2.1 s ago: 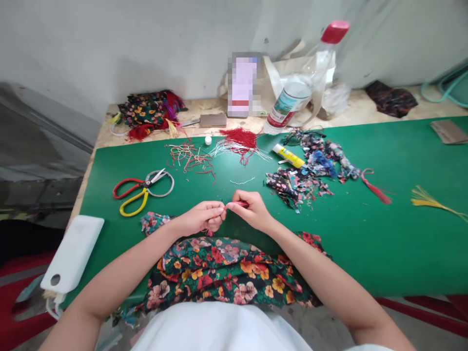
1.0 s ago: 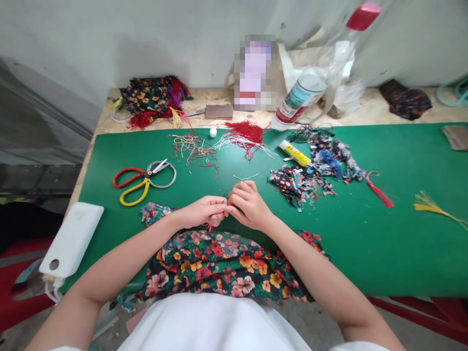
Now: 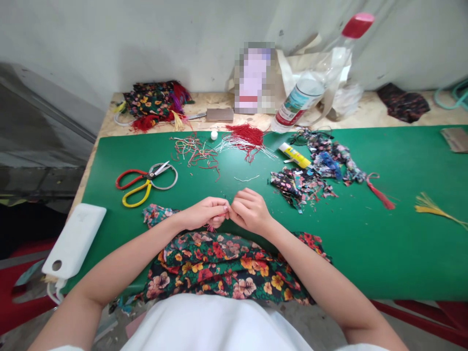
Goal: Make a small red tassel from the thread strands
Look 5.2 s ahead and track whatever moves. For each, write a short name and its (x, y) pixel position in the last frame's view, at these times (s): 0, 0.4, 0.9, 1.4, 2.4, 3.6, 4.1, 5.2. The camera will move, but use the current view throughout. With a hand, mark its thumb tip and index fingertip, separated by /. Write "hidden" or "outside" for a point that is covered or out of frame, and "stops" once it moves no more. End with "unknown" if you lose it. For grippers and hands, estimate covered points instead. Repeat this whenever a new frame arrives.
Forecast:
small bundle of red and white threads: (217, 218) (219, 216) (218, 217) (216, 219) (231, 198) (234, 194) (231, 200) (225, 219)
left hand: (233, 207)/(226, 215) (233, 208)/(225, 216) (235, 209)/(224, 214) (233, 207)/(226, 215) (229, 206)/(229, 214) (222, 197)/(217, 201) (231, 212)/(227, 212) (232, 211)/(223, 212)
right hand: (227, 205)/(240, 217) (224, 211)/(232, 209) (222, 211)/(230, 213) (225, 207)/(231, 216) (245, 185)/(250, 203) (244, 189)/(247, 207) (233, 199)/(242, 213) (229, 203)/(235, 217)

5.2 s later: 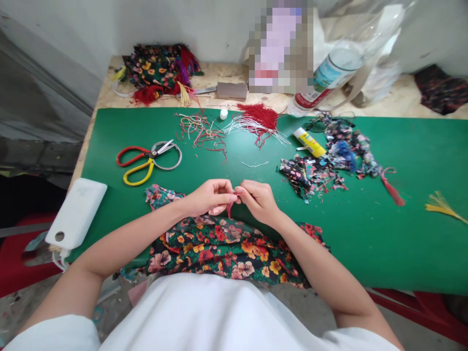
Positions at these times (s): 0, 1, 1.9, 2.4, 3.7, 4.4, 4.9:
small bundle of red and white threads: (231, 204) (231, 206) (228, 214) (231, 211) (235, 198) (233, 201) (233, 202)
left hand: (239, 196)/(229, 196) (239, 189)/(235, 195) (239, 196)/(234, 203) (240, 196)/(231, 202) (239, 189)/(230, 199) stops
right hand: (237, 187)/(241, 203) (236, 186)/(245, 200) (235, 194)/(246, 204) (236, 188)/(241, 205) (240, 195)/(233, 190) (240, 190)/(235, 192) (238, 191)/(235, 194)

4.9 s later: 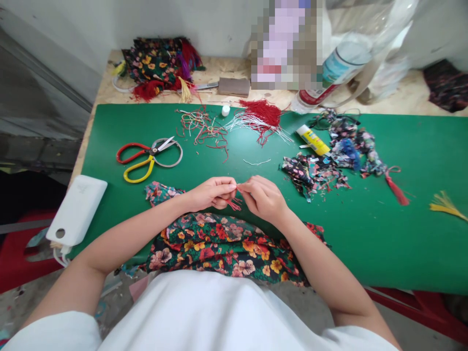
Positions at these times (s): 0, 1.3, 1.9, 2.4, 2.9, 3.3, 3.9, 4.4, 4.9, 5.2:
small bundle of red and white threads: (235, 200) (236, 201) (235, 205) (238, 192) (230, 204) (236, 198) (238, 196) (236, 193) stops
left hand: (239, 185)/(231, 196) (242, 189)/(230, 198) (241, 188)/(232, 199) (232, 182)/(239, 193) (239, 189)/(235, 207) (243, 195)/(236, 207) (241, 193)/(233, 203) (239, 191)/(231, 201) (235, 187)/(229, 196) (237, 189)/(231, 200)
right hand: (239, 190)/(237, 192) (233, 197)/(237, 188) (238, 187)/(241, 200) (246, 184)/(252, 198) (238, 198)/(245, 207) (239, 193)/(244, 203) (238, 191)/(244, 201) (236, 188)/(241, 199) (223, 161)/(224, 165) (197, 140)/(195, 137)

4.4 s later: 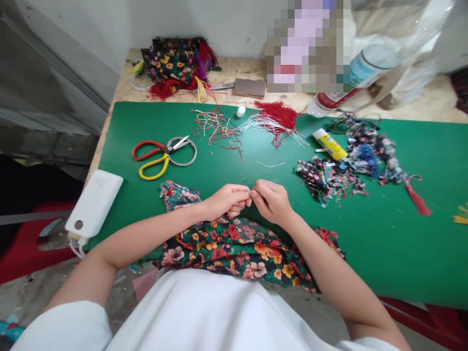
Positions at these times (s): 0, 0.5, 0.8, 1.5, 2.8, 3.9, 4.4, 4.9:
small bundle of red and white threads: (251, 195) (251, 189) (253, 192) (253, 191) (254, 191) (253, 190) (245, 184) (251, 184)
single thin thread strand: hidden hidden hidden (210, 132) (212, 106) (211, 118) (241, 185) (251, 197)
right hand: (251, 190)/(255, 201) (240, 162)/(239, 166) (212, 140)/(209, 137) (208, 126)/(208, 127) (213, 98)/(216, 100) (217, 112)/(208, 108) (242, 182)/(248, 181) (252, 193)/(264, 195)

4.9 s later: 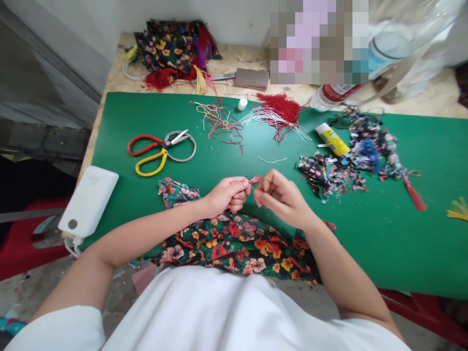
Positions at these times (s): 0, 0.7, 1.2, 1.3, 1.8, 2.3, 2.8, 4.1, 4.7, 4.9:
small bundle of red and white threads: (253, 180) (256, 179) (259, 185) (259, 185) (258, 184) (257, 184) (255, 185) (268, 189) (261, 193) (256, 195)
left hand: (253, 182)/(247, 192) (253, 180)/(247, 191) (259, 185)/(247, 196) (259, 186)/(249, 198) (260, 187)/(252, 199) (259, 188)/(252, 200) (256, 186)/(247, 196) (259, 190)/(248, 203) stops
right hand: (255, 190)/(267, 192) (251, 190)/(252, 200) (252, 191)/(257, 202) (253, 191)/(258, 202) (253, 190)/(259, 203) (252, 189)/(259, 204) (252, 193)/(252, 202) (261, 189)/(259, 186) (252, 197)/(252, 193) (254, 195)/(256, 195)

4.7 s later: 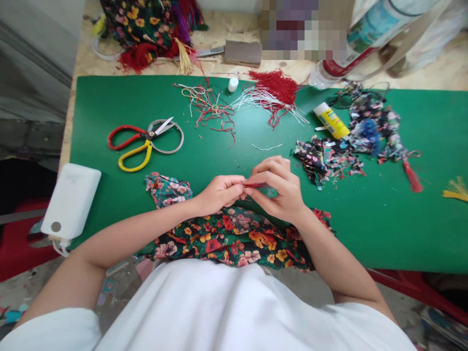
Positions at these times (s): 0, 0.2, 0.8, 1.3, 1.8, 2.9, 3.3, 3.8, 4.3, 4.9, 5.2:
small bundle of red and white threads: (253, 184) (248, 186) (251, 189) (254, 194) (254, 198) (252, 183) (250, 183) (246, 184) (246, 184) (247, 169) (246, 165)
single thin thread strand: (244, 192) (246, 188) (247, 180) (249, 187) (244, 182) (245, 188) (246, 189) hidden hidden (238, 186) (238, 183)
left hand: (251, 183)/(242, 196) (252, 185)/(241, 197) (252, 190)/(241, 202) (250, 195)/(242, 205) (249, 198)/(243, 207) (253, 182)/(240, 194) (253, 181)/(240, 195) (254, 183)/(242, 195) (253, 181)/(240, 194) (246, 169)/(237, 180) (243, 167)/(235, 178)
right hand: (244, 188)/(244, 184) (246, 186)/(249, 186) (252, 173)/(255, 177) (247, 171)/(254, 164) (240, 176)/(246, 166) (247, 188)/(246, 184) (247, 185)/(247, 188) (248, 185)/(250, 194) (246, 184)/(247, 192) (235, 192)/(241, 190) (239, 188)/(242, 196)

